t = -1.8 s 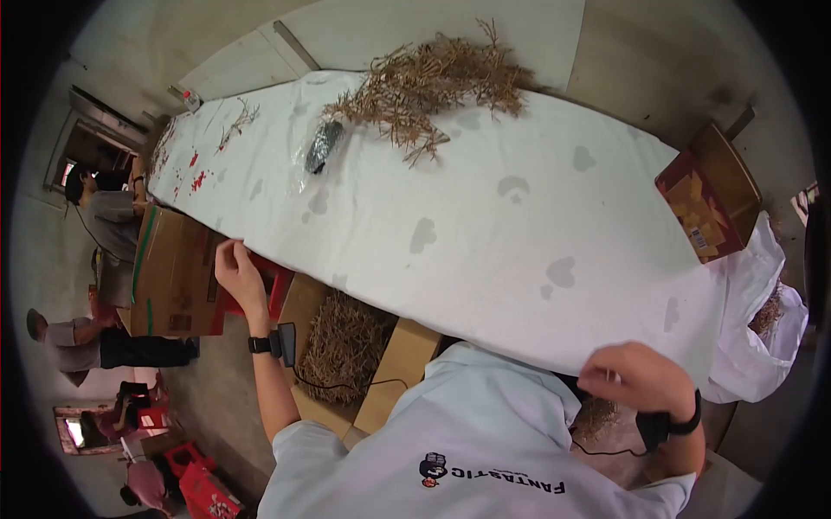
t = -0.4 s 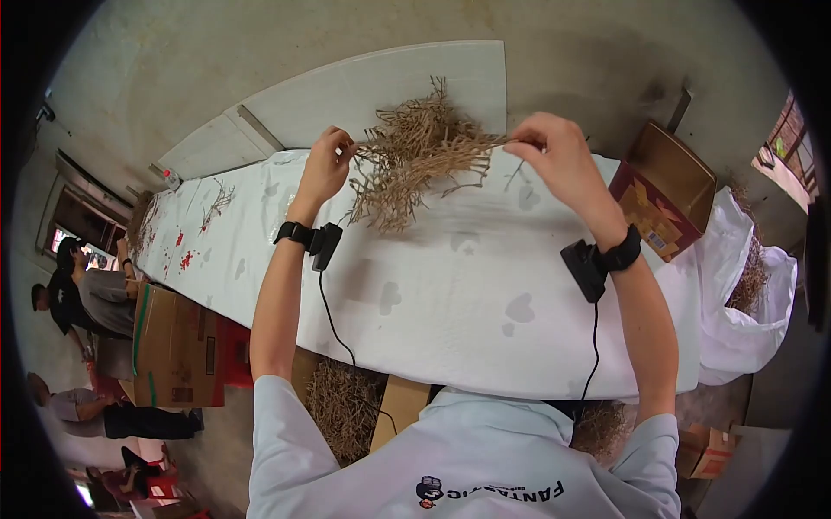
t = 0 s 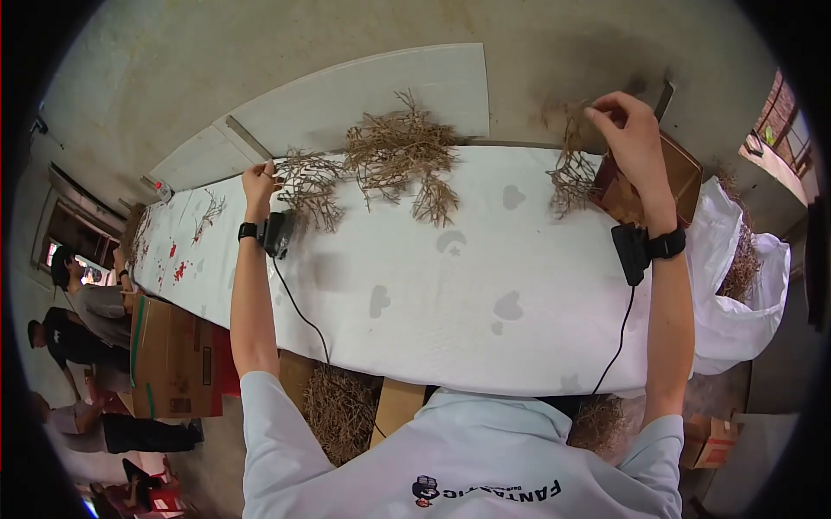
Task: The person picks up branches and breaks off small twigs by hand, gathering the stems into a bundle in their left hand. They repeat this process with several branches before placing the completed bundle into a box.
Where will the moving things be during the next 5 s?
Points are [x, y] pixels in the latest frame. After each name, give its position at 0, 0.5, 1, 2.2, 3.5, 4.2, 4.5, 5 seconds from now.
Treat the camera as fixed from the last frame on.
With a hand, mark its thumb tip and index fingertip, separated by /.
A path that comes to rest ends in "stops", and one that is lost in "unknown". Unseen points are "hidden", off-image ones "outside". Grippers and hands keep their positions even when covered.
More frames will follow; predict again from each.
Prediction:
dried branch: [571, 169] [526, 179] [554, 239] [582, 261] [559, 261] [562, 266] [560, 265] [555, 280]
dried branch: [312, 186] [329, 179] [329, 179] hidden hidden hidden hidden hidden
left hand: [274, 161]/[274, 163] [461, 150]/[457, 125] [517, 199]/[516, 187] [548, 224]/[545, 224] [547, 227]/[548, 218] [535, 252]/[533, 242] [533, 235]/[518, 222] [535, 254]/[527, 257]
right hand: [592, 112]/[598, 111] [558, 112]/[548, 106] [620, 214]/[616, 207] [604, 257]/[602, 236] [559, 243]/[570, 230] [556, 244]/[567, 212] [561, 250]/[565, 228] [553, 255]/[554, 247]

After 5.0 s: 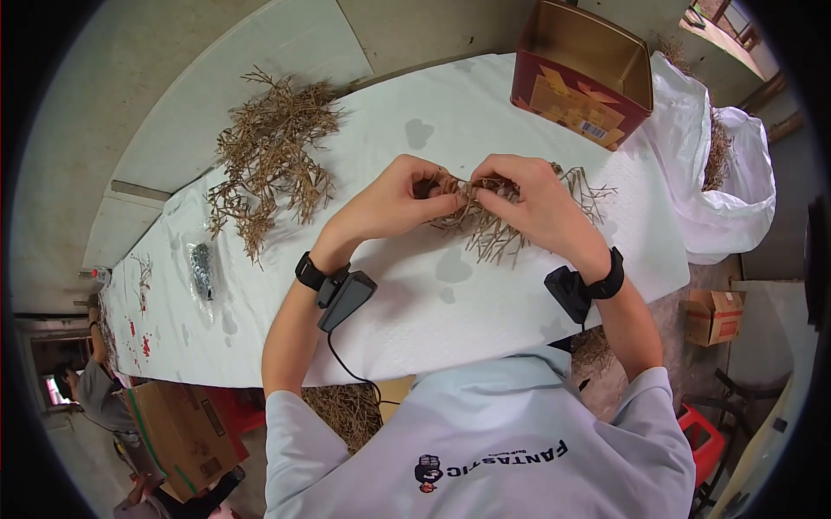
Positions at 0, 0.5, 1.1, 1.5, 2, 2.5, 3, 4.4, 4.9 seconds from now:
dried branch: [496, 223] [500, 224] [528, 243] [521, 232] [523, 237] [519, 232] [516, 230] [518, 217] [516, 222]
bundle of stems: hidden hidden [303, 127] [411, 160] [446, 165] [392, 144] [445, 177] [403, 158] [410, 157]
left hand: [460, 199]/[453, 204] [455, 191]/[449, 181] [333, 117]/[325, 138] [458, 184]/[439, 180] [452, 189]/[434, 185] [439, 146]/[411, 160] [470, 195]/[444, 189] [452, 181]/[404, 174] [448, 186]/[411, 180]
right hand: [483, 194]/[483, 182] [475, 195]/[485, 193] [504, 224]/[503, 228] [509, 214]/[479, 183] [517, 207]/[495, 174] [508, 209]/[495, 197] [501, 206]/[496, 194] [485, 173]/[476, 184] [489, 180]/[485, 188]

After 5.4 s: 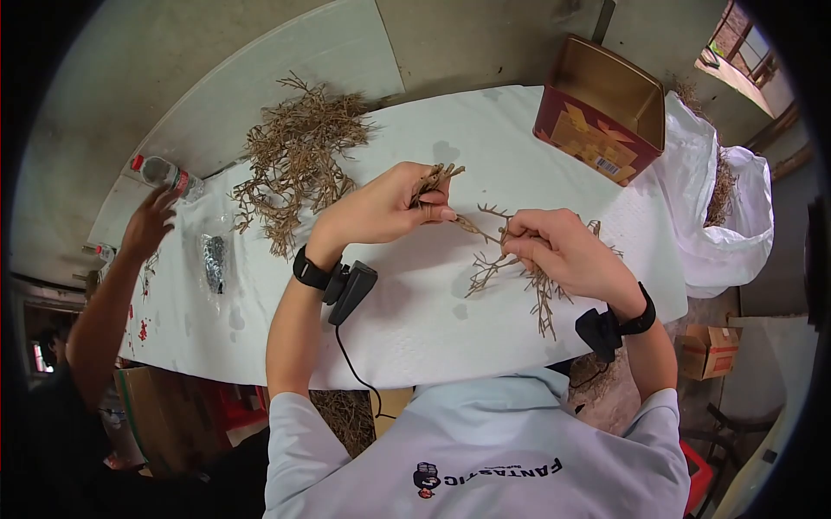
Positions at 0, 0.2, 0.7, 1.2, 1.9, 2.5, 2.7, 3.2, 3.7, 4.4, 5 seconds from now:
dried branch: [522, 259] [521, 263] [549, 230] [543, 239] [546, 240] [562, 239] [562, 234] [535, 222] [522, 223] [519, 228] [539, 248]
bundle of stems: [434, 182] [431, 176] [348, 115] [479, 208] [482, 203] [409, 150] [435, 167] [459, 179] [452, 174] [454, 175] [465, 194]
left hand: [451, 215]/[434, 207] [448, 205]/[430, 199] [392, 121]/[376, 118] [507, 230]/[479, 211] [466, 207]/[487, 193] [431, 156]/[425, 164] [466, 183]/[457, 188] [504, 210]/[459, 205] [488, 208]/[460, 197] [499, 207]/[470, 197] [485, 223]/[471, 206]
right hand: [513, 243]/[516, 248] [517, 249]/[520, 251] [544, 199]/[542, 204] [514, 174]/[509, 187] [514, 186]/[520, 187] [573, 161]/[556, 164] [590, 150]/[558, 149] [567, 160]/[555, 149] [512, 212]/[527, 185] [512, 200]/[521, 182] [513, 241]/[534, 232]

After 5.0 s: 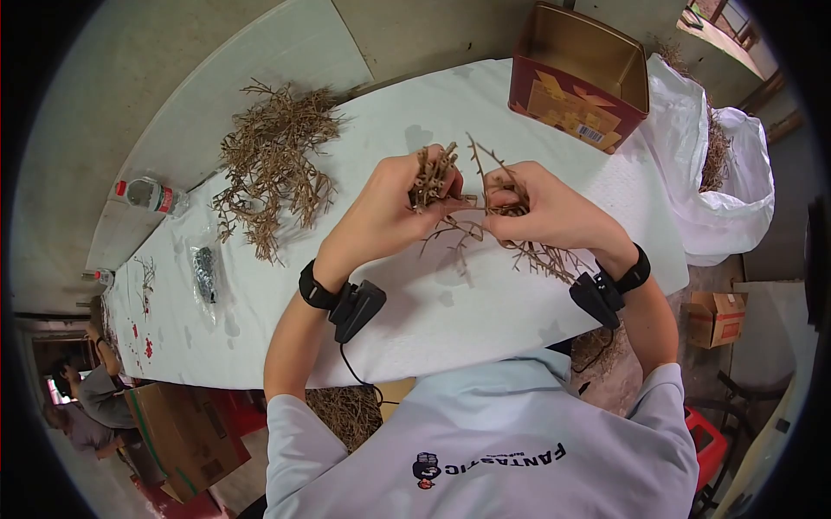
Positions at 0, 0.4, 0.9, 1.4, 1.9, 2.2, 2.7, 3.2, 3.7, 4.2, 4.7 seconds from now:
dried branch: [517, 227] [523, 230] [512, 226] [492, 236] [497, 230] [487, 200] [476, 195] [469, 191] [484, 172] [470, 179] [439, 196]
bundle of stems: [431, 178] [428, 175] [428, 173] [431, 176] [348, 137] [373, 151] [382, 156] [392, 167] [424, 201] [387, 151] [369, 153]
left hand: [456, 206]/[438, 190] [451, 207]/[438, 189] [458, 203]/[440, 189] [414, 185]/[407, 173] [395, 145]/[360, 159] [433, 173]/[383, 186] [441, 174]/[394, 187] [448, 183]/[409, 194] [461, 210]/[432, 207] [421, 180]/[385, 179] [432, 165]/[393, 180]
right hand: [488, 222]/[511, 211] [486, 202]/[522, 187] [472, 204]/[504, 201] [478, 240]/[511, 239] [496, 212]/[520, 204] [487, 186]/[506, 176] [485, 171]/[515, 167] [487, 165]/[515, 162] [484, 179]/[521, 168] [498, 172]/[534, 159] [468, 188]/[471, 159]

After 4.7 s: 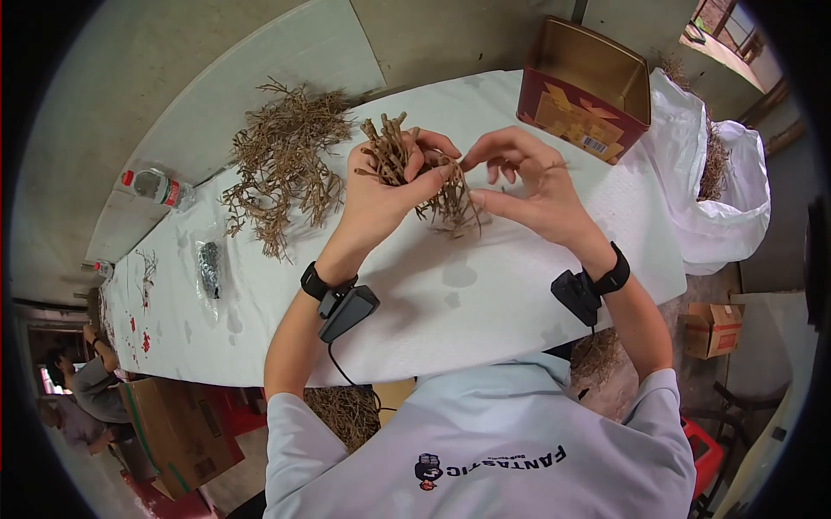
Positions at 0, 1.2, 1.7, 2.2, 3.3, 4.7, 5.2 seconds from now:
dried branch: [454, 197] [475, 213] [493, 224] [486, 262] [509, 207] [497, 182] [498, 171]
bundle of stems: [390, 153] [411, 160] [394, 160] [388, 177] [424, 173] [443, 188] [441, 184]
left hand: [449, 168]/[411, 180] [439, 180]/[427, 174] [435, 183]/[406, 186] [395, 186]/[380, 186] [457, 194]/[450, 189] [476, 223]/[461, 208] [456, 204]/[452, 184]
right hand: [482, 191]/[485, 164] [472, 185]/[469, 179] [474, 204]/[469, 205] [487, 230]/[499, 242] [487, 155]/[488, 173] [491, 151]/[476, 168] [477, 157]/[470, 167]

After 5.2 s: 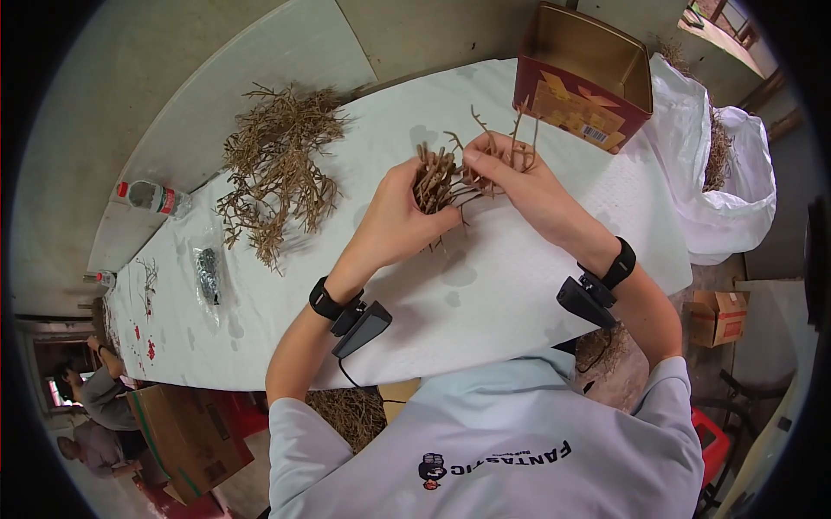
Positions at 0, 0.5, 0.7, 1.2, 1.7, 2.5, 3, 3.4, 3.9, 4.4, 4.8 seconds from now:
dried branch: [493, 166] [484, 163] [492, 157] [520, 171] [590, 205] [506, 208] [648, 301] [656, 363] hidden hidden hidden
bundle of stems: [435, 182] [436, 191] [438, 184] [425, 193] [291, 132] [385, 161] [402, 177] [416, 198] [335, 357] [255, 413] [330, 437]
left hand: [451, 202]/[447, 180] [472, 207]/[469, 200] [464, 204]/[462, 201] [440, 195]/[448, 185] [321, 106]/[331, 115] [419, 153]/[416, 162] [438, 179]/[430, 185] [444, 200]/[437, 201] [378, 365]/[364, 346] [273, 430]/[270, 410] [311, 423]/[312, 420]
right hand: [471, 152]/[465, 162] [458, 163]/[460, 165] [470, 150]/[470, 156] [499, 159]/[497, 169] [579, 166]/[567, 164] [570, 149]/[504, 155] [735, 280]/[684, 261] [663, 338]/[656, 337] [631, 314]/[628, 315] [617, 313]/[617, 319] [610, 312]/[610, 314]

